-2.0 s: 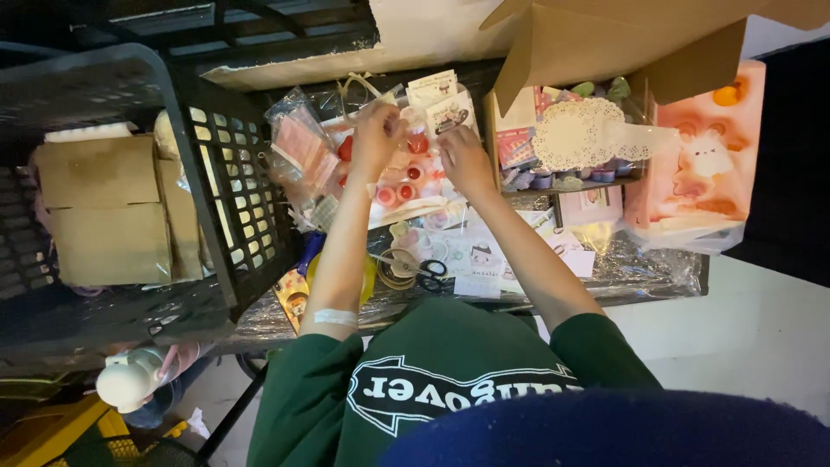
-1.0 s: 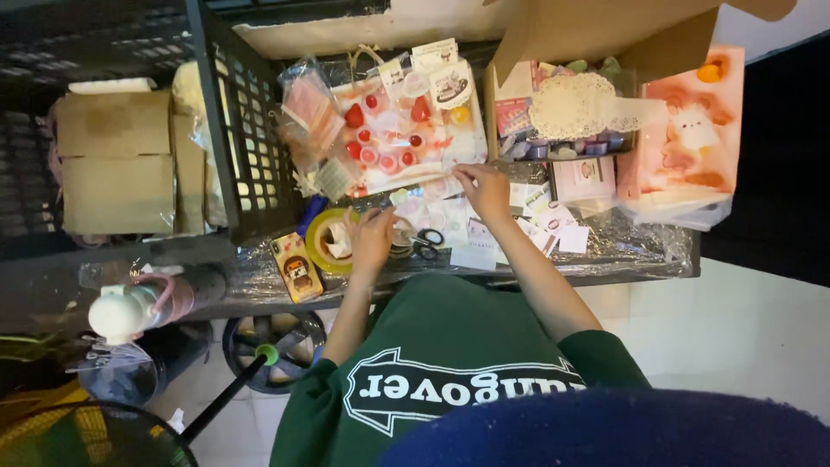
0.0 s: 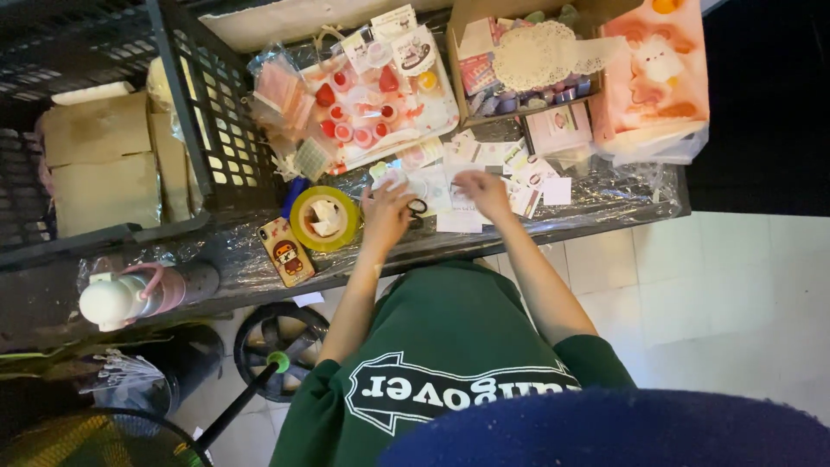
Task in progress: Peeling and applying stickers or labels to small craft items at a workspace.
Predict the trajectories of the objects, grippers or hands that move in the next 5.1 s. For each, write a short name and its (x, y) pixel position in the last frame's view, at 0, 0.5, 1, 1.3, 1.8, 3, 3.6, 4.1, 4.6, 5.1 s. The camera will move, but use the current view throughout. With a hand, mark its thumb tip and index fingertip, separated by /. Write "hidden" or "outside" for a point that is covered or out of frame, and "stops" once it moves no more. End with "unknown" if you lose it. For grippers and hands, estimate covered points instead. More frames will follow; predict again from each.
bunch of small printed sticker cards: (473, 182) (483, 186) (498, 181) (497, 178) (485, 184) (495, 183) (506, 189) (472, 197) stops
black-handled scissors: (411, 206) (411, 206) (410, 198) (407, 196) (383, 195) (402, 200) stops
cake-shaped sticker: (424, 186) (424, 186) (424, 186) (424, 186) (424, 186) (456, 189) (486, 185) (450, 181) stops
left hand: (411, 211)/(416, 201) (414, 222)/(410, 194) (477, 216)/(462, 183) (469, 213)/(456, 182) (412, 223)/(416, 201) (469, 208)/(445, 183) (496, 212)/(480, 201) (463, 207)/(455, 191) stops
right hand: (465, 183)/(458, 177) (527, 203)/(534, 181) (522, 213)/(526, 188) (515, 212)/(522, 181) (519, 207)/(521, 181) (524, 198)/(537, 175) (516, 210)/(530, 178) (533, 184)/(534, 171) (508, 176)/(509, 181) (489, 202)/(499, 199)

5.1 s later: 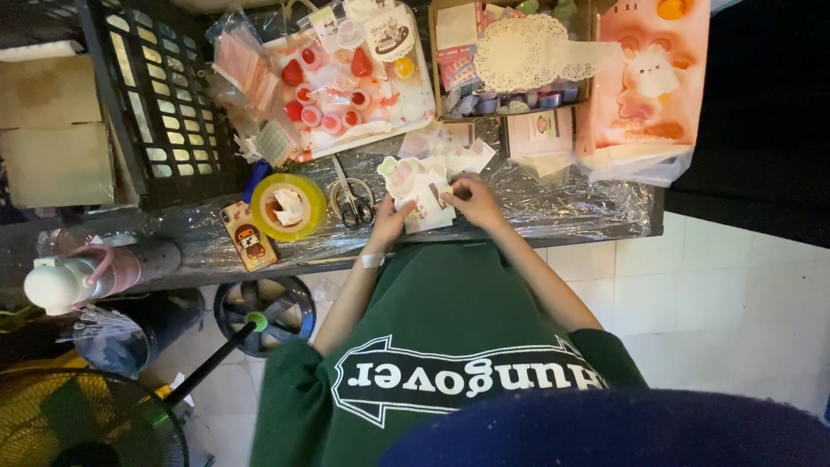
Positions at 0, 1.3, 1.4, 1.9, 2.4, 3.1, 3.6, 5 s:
bunch of small printed sticker cards: (420, 193) (428, 188) (432, 188) (459, 180) (452, 194) (434, 182) (433, 189) (421, 186)
cake-shaped sticker: (401, 176) (419, 183) (420, 182) (435, 169) stops
left hand: (414, 202)/(410, 187) (413, 203)/(379, 180) (414, 201)/(374, 177) (405, 199)/(385, 168) (424, 193)/(410, 169) (425, 189)/(429, 185) (436, 201)/(439, 194) (418, 191)/(414, 187)
right hand: (443, 197)/(454, 195) (490, 179)/(495, 168) (483, 181)/(487, 171) (517, 170)/(524, 160) (477, 191)/(486, 174) (449, 187)/(449, 185) (441, 201)/(444, 192) (489, 171)/(491, 172)

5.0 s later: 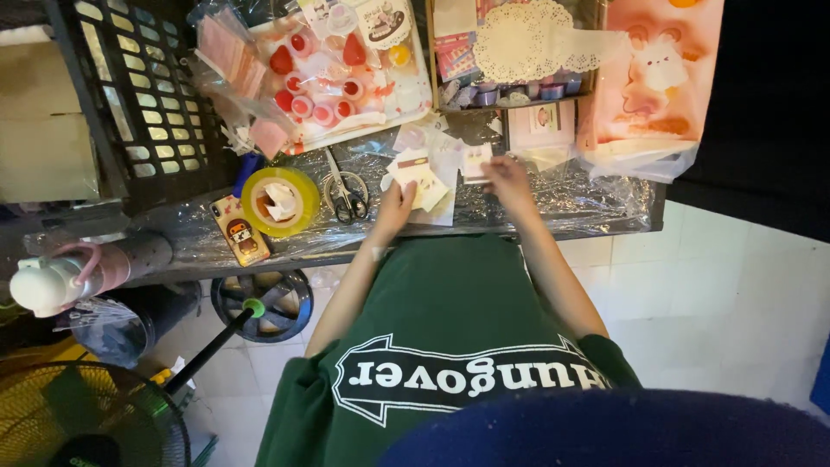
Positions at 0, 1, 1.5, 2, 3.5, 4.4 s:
bunch of small printed sticker cards: (418, 178) (421, 179) (425, 176) (420, 178) (422, 179) (433, 194)
left hand: (414, 184)/(410, 179) (421, 183)/(418, 177) (423, 179)/(424, 173) (419, 188)/(412, 171) (422, 192)/(419, 181) (427, 197)/(424, 190)
right hand: (488, 162)/(490, 162) (491, 137)/(494, 127) (468, 161)/(465, 161) (448, 156)/(449, 140) (431, 197)/(438, 198) (454, 163)/(465, 148)

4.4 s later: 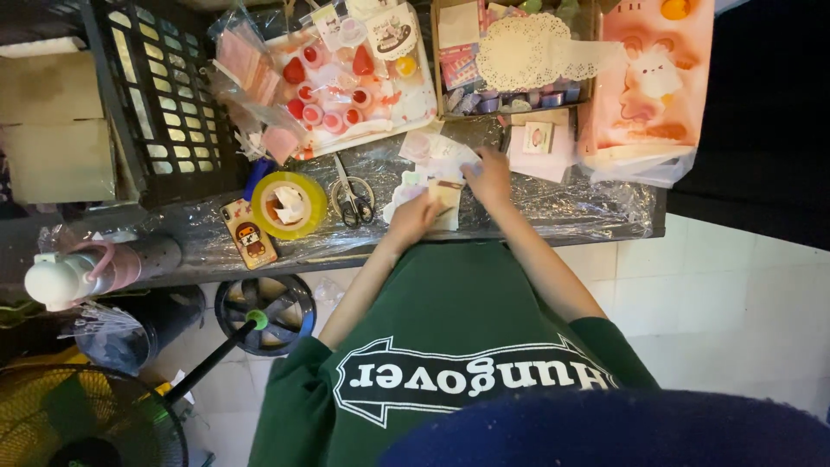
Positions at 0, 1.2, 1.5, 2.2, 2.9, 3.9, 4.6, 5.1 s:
bunch of small printed sticker cards: (441, 197) (425, 186) (425, 176) (417, 181) (415, 176) (415, 184) (397, 185) (404, 178)
left hand: (435, 200)/(433, 194) (421, 186)/(424, 182) (426, 188)/(428, 180) (417, 191)/(418, 182) (412, 188)/(416, 179) (420, 195)/(422, 185) (399, 190)/(401, 181) (403, 187)/(407, 179)
right hand: (462, 167)/(474, 153) (488, 168)/(491, 163) (459, 188)/(459, 183) (468, 182)/(471, 178) (449, 193)/(449, 192) (427, 202)/(437, 185) (434, 160)/(432, 144) (430, 204)/(419, 187)

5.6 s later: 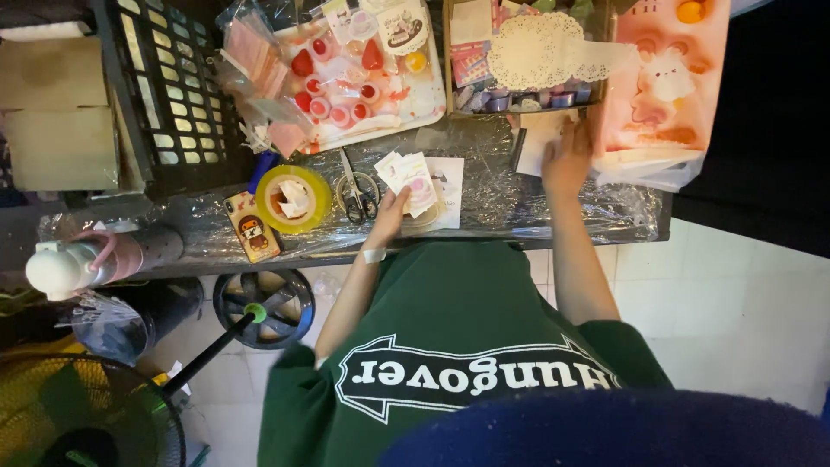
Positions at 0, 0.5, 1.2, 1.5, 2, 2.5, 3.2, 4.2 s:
bunch of small printed sticker cards: (407, 180) (410, 181) (419, 185) (418, 182) (424, 183) (416, 179) (455, 187) (448, 186)
pink paper sheets: (542, 145) (499, 164) stops
small clear plastic sleeve: hidden hidden hidden hidden hidden hidden (372, 156) (406, 189)
left hand: (406, 188)/(408, 177) (411, 189)/(413, 178) (418, 192)/(421, 180) (413, 191)/(419, 179) (426, 198)/(427, 182) (417, 193)/(414, 180) (372, 163)/(366, 146) (396, 190)/(393, 166)
right hand: (552, 142)/(568, 117) (476, 191)/(474, 180) (473, 182)/(468, 172) (441, 205)/(427, 193) (437, 187)/(433, 174) (425, 197)/(424, 177) (445, 180)/(433, 176) (439, 174)/(425, 174)

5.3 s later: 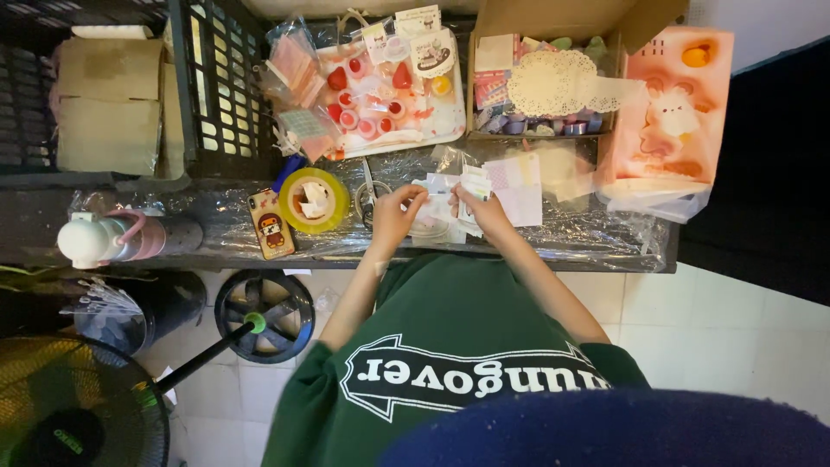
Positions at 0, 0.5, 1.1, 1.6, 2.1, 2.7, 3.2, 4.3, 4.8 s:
left hand: (426, 196)/(423, 192) (422, 196)/(428, 201) (429, 204)/(429, 210) (421, 191)/(416, 189) (426, 209)/(425, 203) (410, 195)/(418, 202) (426, 209)/(428, 206) (413, 213)/(417, 209) (397, 188)/(400, 189)
right hand: (459, 189)/(454, 190) (459, 184)/(456, 185) (454, 194)/(453, 191) (471, 184)/(467, 189) (463, 195)/(464, 193) (455, 200)/(456, 196) (458, 201)/(458, 194) (466, 206)/(460, 197) (458, 205)/(456, 199)

